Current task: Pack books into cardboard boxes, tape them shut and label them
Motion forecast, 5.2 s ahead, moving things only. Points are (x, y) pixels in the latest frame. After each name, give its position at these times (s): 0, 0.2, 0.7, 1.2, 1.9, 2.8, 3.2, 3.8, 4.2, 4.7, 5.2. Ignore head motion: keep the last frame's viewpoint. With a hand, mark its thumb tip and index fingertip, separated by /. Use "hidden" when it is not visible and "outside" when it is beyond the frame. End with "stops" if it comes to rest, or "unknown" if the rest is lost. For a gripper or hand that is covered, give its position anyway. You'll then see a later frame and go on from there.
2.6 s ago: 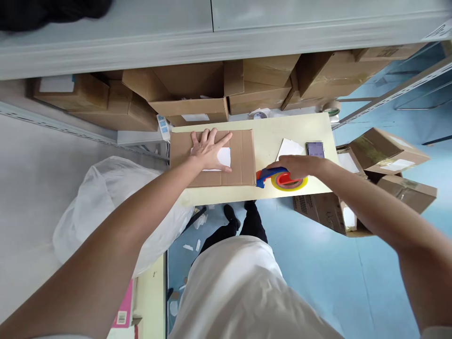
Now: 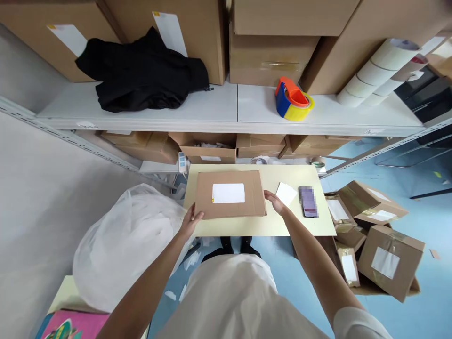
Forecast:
flat brown cardboard box with white labels: (230, 194) (231, 196) (240, 199) (242, 194) stops
white adhesive label: hidden hidden hidden hidden hidden hidden hidden (296, 177) (294, 185) (287, 173) (296, 184)
stack of white label sheets: (286, 194) (286, 194) (286, 194) (286, 194) (288, 194) (289, 193) (290, 192) (294, 183) (294, 192) (287, 194) (286, 198)
left hand: (202, 212)/(197, 202) (208, 224)/(205, 210) (208, 201)/(203, 189) (210, 192)/(208, 185) (249, 191)/(243, 173) (283, 190)/(282, 186) (285, 195)/(285, 191) (297, 171)/(298, 168) (296, 182)/(292, 186) (291, 168)/(288, 172) (295, 179)/(292, 178)
right hand: (265, 198)/(258, 194) (265, 216)/(258, 209) (273, 204)/(270, 193) unknown

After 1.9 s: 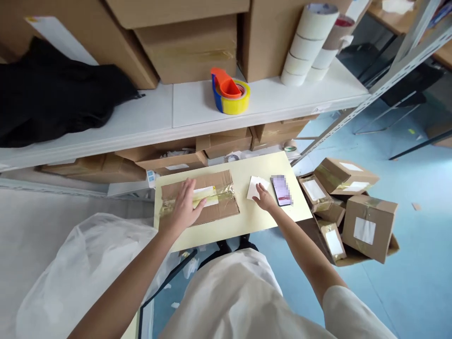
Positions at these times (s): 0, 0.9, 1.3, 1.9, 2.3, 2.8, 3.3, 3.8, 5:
white adhesive label: hidden hidden hidden (259, 169) (259, 178) (250, 167) (247, 181) (191, 222) (131, 260)
stack of white label sheets: (258, 187) (260, 185) (260, 185) (258, 176) (262, 185) (258, 187) (256, 191) stops
left hand: (204, 199)/(196, 181) (251, 184)/(251, 180) (254, 189)/(254, 184) (257, 163)/(258, 159) (260, 175)/(258, 180) (253, 161)/(252, 165) (243, 177)/(243, 176) (183, 236)/(190, 226) (145, 290)/(154, 292)
right hand: (250, 195)/(254, 183) (260, 198)/(256, 200) (259, 192)/(258, 194) (263, 178)/(261, 183) (257, 184)/(255, 189) (256, 191)/(258, 182) (259, 183)/(265, 171) (193, 239)/(187, 231) (151, 295)/(149, 283)

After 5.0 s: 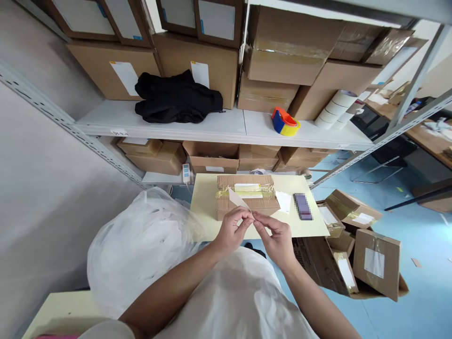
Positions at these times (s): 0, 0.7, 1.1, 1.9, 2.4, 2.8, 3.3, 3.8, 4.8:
white adhesive label: (239, 201) (250, 214) (258, 206) (276, 182) (274, 180) (266, 186) (261, 210) (249, 193) (246, 191)
left hand: (252, 218)/(252, 225) (235, 210)/(231, 216) (225, 196)/(222, 201) unknown
right hand: (254, 224)/(250, 218) (265, 215)/(265, 221) (273, 208)/(274, 212) (296, 191)/(294, 195) (284, 181)/(281, 186) (281, 193)/(282, 183) (278, 202)/(277, 206) (264, 189)/(264, 192) (247, 200)/(248, 186)

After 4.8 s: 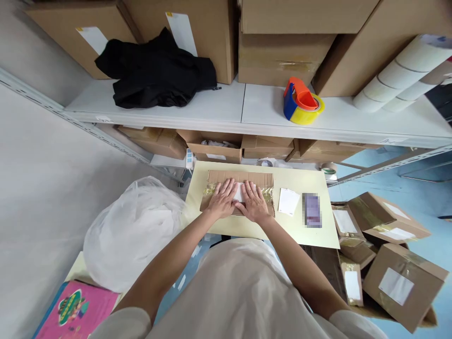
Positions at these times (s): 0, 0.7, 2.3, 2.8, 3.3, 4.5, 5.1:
flat brown cardboard box with white labels: (239, 193) (239, 196) (327, 228) (385, 290) stops
white adhesive label: (239, 192) (239, 197) (329, 228) (401, 298) stops
left hand: (236, 201)/(238, 185) (225, 194)/(216, 177) (349, 222)/(338, 198) (451, 286)/outside (321, 237)/(322, 221) outside outside
right hand: (236, 203)/(242, 186) (254, 210)/(263, 194) (430, 324)/(439, 311) outside (366, 259)/(382, 246) (142, 311)/(142, 308) outside

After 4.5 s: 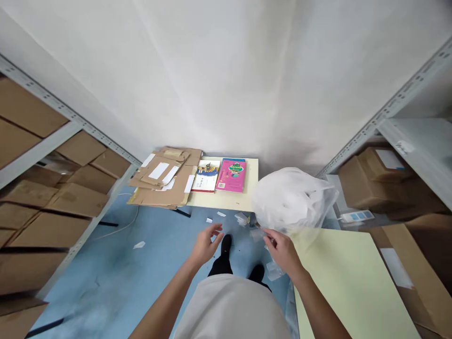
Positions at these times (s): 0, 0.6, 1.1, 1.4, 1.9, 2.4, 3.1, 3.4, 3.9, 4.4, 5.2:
pink children's book: (232, 175) (232, 175) (230, 175) (231, 177) (231, 181) (223, 170) (281, 255) (345, 336) outside outside outside
left hand: (223, 233)/(223, 226) (206, 197)/(209, 194) (223, 190)/(222, 184) (222, 187)/(220, 184) (225, 192)/(221, 188) (212, 180)/(215, 175) (258, 233)/(269, 230) (300, 291)/(306, 286) (330, 309)/(333, 307) (329, 295)/(333, 293) (365, 320)/(362, 307)
right hand: (267, 237)/(261, 231) (220, 205)/(221, 200) (236, 190)/(242, 189) (236, 190)/(238, 190) (235, 190)/(238, 189) (210, 198)/(209, 187) (336, 276)/(328, 271) outside outside outside outside

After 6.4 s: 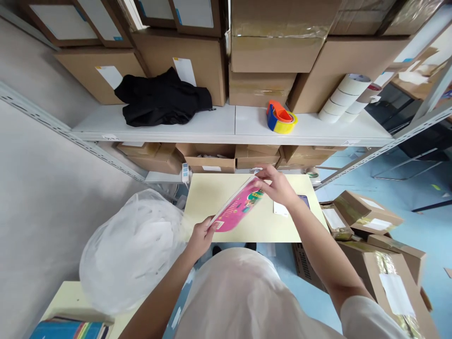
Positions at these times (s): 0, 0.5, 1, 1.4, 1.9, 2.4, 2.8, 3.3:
pink children's book: (239, 204) (245, 201) (245, 204) (246, 205) (245, 204) (243, 205) (244, 202) (250, 201)
left hand: (219, 223)/(222, 218) (221, 224)/(221, 218) (221, 227)/(222, 221) (222, 226)/(223, 220) (222, 212)/(233, 213) (218, 211)/(222, 208) (221, 212)/(224, 209) (233, 215)/(231, 210)
right hand: (253, 184)/(253, 174) (265, 185)/(265, 180) (272, 185)/(269, 179) (274, 186)/(271, 177) (260, 176)/(258, 174) (256, 181)/(253, 174) (266, 202)/(261, 199) (269, 210)/(263, 204)

